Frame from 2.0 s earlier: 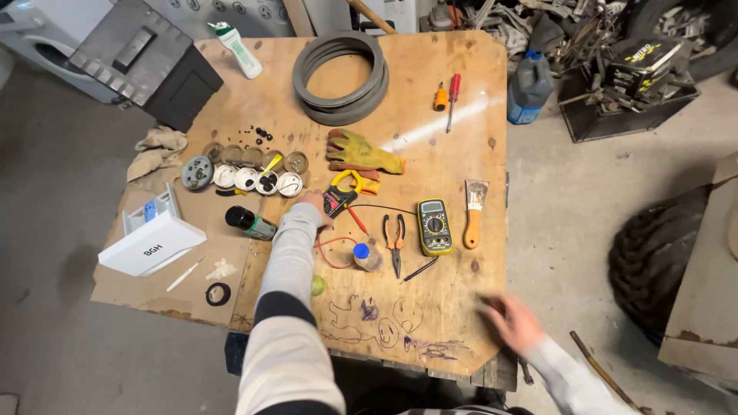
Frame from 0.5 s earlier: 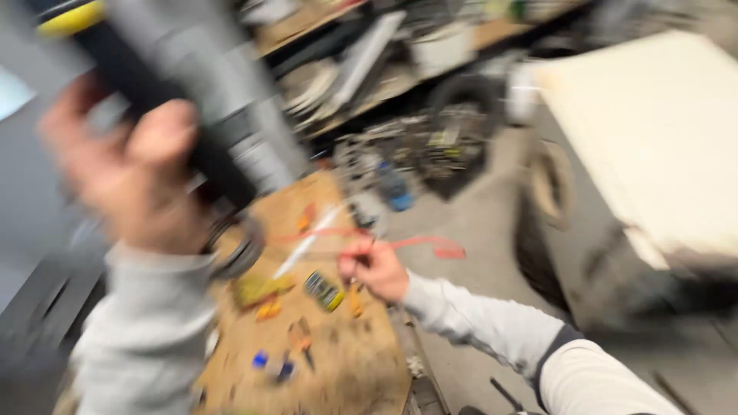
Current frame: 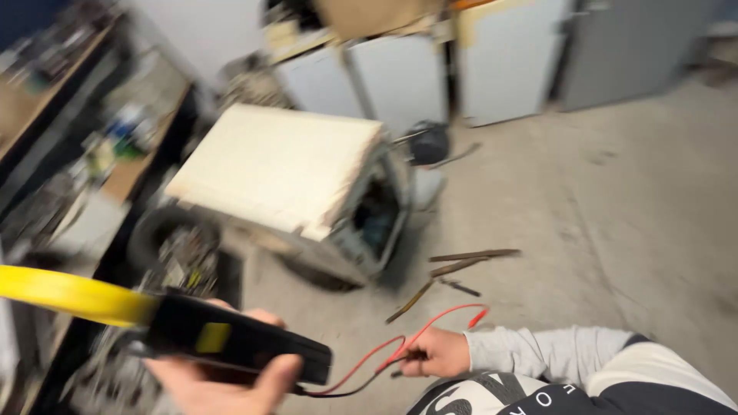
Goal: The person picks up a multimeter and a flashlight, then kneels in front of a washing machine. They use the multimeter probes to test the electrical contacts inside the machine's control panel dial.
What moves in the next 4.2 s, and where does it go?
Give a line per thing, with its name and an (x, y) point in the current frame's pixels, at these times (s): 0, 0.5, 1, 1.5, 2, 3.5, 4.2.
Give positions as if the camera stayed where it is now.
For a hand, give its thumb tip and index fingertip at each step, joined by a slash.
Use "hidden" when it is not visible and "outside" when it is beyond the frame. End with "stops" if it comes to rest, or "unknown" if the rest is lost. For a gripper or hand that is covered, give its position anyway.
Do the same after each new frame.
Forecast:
yellow and black clamp multimeter: (202, 334) (539, 243) outside outside outside hidden hidden
left hand: (285, 356)/(161, 308) (580, 288)/(522, 219) outside outside outside unknown
right hand: (408, 375)/(403, 369) (556, 351)/(563, 299) (723, 286)/(718, 295) outside unknown

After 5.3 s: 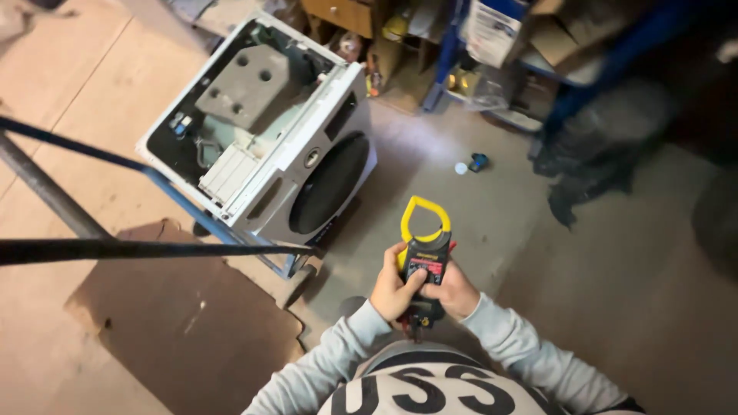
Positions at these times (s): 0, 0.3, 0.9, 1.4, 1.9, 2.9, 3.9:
yellow and black clamp multimeter: (426, 262) (410, 253) (404, 237) (388, 234) (385, 232) (374, 242) (373, 242)
red test probe: (452, 247) (432, 221) (456, 172) (482, 159) (467, 170) (429, 181) (416, 183)
black test probe: hidden (418, 211) (444, 173) (458, 174) (467, 175) (432, 186) (418, 185)
small blue flashlight: (479, 163) (479, 163) (479, 163) (479, 163) (461, 166) (420, 185) (417, 188)
left hand: (423, 272)/(407, 243) (417, 261)/(400, 241) (409, 239)/(394, 232) (389, 234)/(380, 231) (388, 234)/(379, 231) (376, 239)/(363, 241) (376, 239)/(362, 239)
right hand: (421, 286)/(416, 255) (414, 270)/(407, 234) (455, 184)/(451, 184) (486, 158)/(484, 155) (473, 171)/(473, 168) (432, 188)/(435, 180) (424, 187)/(424, 181)

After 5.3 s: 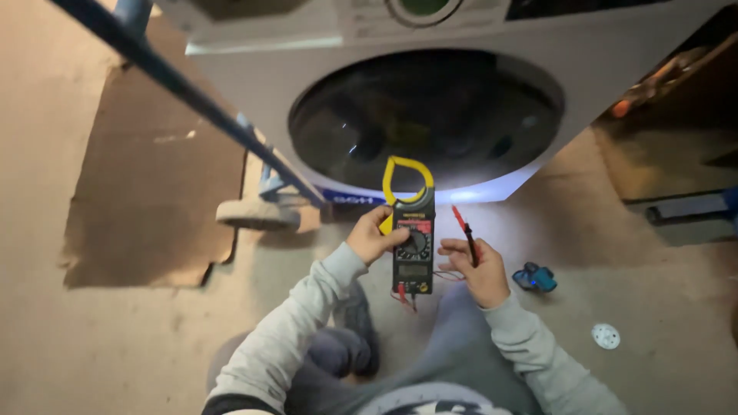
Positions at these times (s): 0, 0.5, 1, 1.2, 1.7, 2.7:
yellow and black clamp multimeter: (412, 231) (395, 262) (372, 260) (380, 266) (461, 254) (456, 208)
red test probe: (461, 222) (470, 243) (658, 271) (621, 267) (539, 260) (496, 224)
black test probe: (472, 246) (467, 250) (494, 256) (506, 258) (537, 266) (494, 221)
left hand: (407, 236)/(405, 220) (394, 262)/(385, 240) (372, 261)/(358, 263) (377, 265)/(369, 268) (455, 269)/(452, 233) (451, 257)/(443, 199)
right hand: (455, 253)/(451, 245) (477, 258)/(481, 262) (632, 309)/(620, 301) (639, 273)/(617, 272) (517, 268)/(532, 269) (471, 243)/(491, 237)

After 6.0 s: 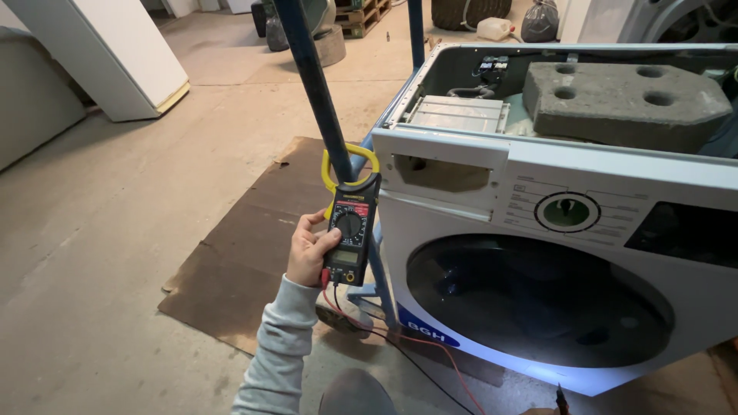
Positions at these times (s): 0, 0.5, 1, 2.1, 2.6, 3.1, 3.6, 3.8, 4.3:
yellow and black clamp multimeter: (351, 219) (362, 214) (369, 216) (375, 223) stops
red test probe: hidden hidden (590, 398) (575, 349) (594, 323) (577, 332) (571, 335) (571, 335) (573, 345)
black test probe: hidden hidden (593, 395) (564, 358) (503, 289) (531, 323) stops
left hand: (334, 232)/(328, 213) (358, 234)/(330, 211) (361, 241)/(348, 223) (538, 347)/(557, 327) (504, 307)/(496, 293) (526, 332)/(514, 319) (534, 335)/(529, 322) stops

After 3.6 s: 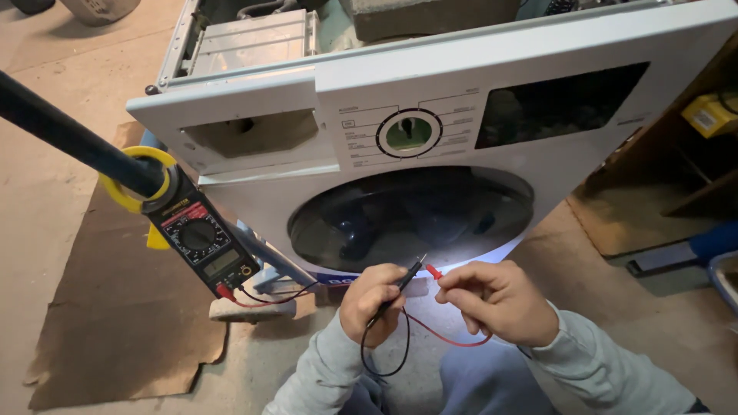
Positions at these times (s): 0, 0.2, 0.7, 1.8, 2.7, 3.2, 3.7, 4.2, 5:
red test probe: (437, 276) (437, 276) (443, 282) (466, 185) (458, 186) stops
black test probe: (397, 287) (396, 287) (394, 292) (385, 206) (398, 189) (397, 189) (400, 189) stops
left hand: (402, 294)/(390, 288) (402, 293)/(389, 287) (400, 300)/(387, 291) (406, 185)/(384, 187) (410, 175)/(402, 171) (405, 174)/(401, 172) (410, 175)/(401, 176) (410, 177)/(406, 179) (409, 180)/(405, 182)
right hand: (454, 295)/(444, 288) (454, 295)/(442, 288) (457, 302)/(447, 294) (448, 187)/(475, 170) (441, 187)/(461, 173) (436, 185)/(456, 171) stops

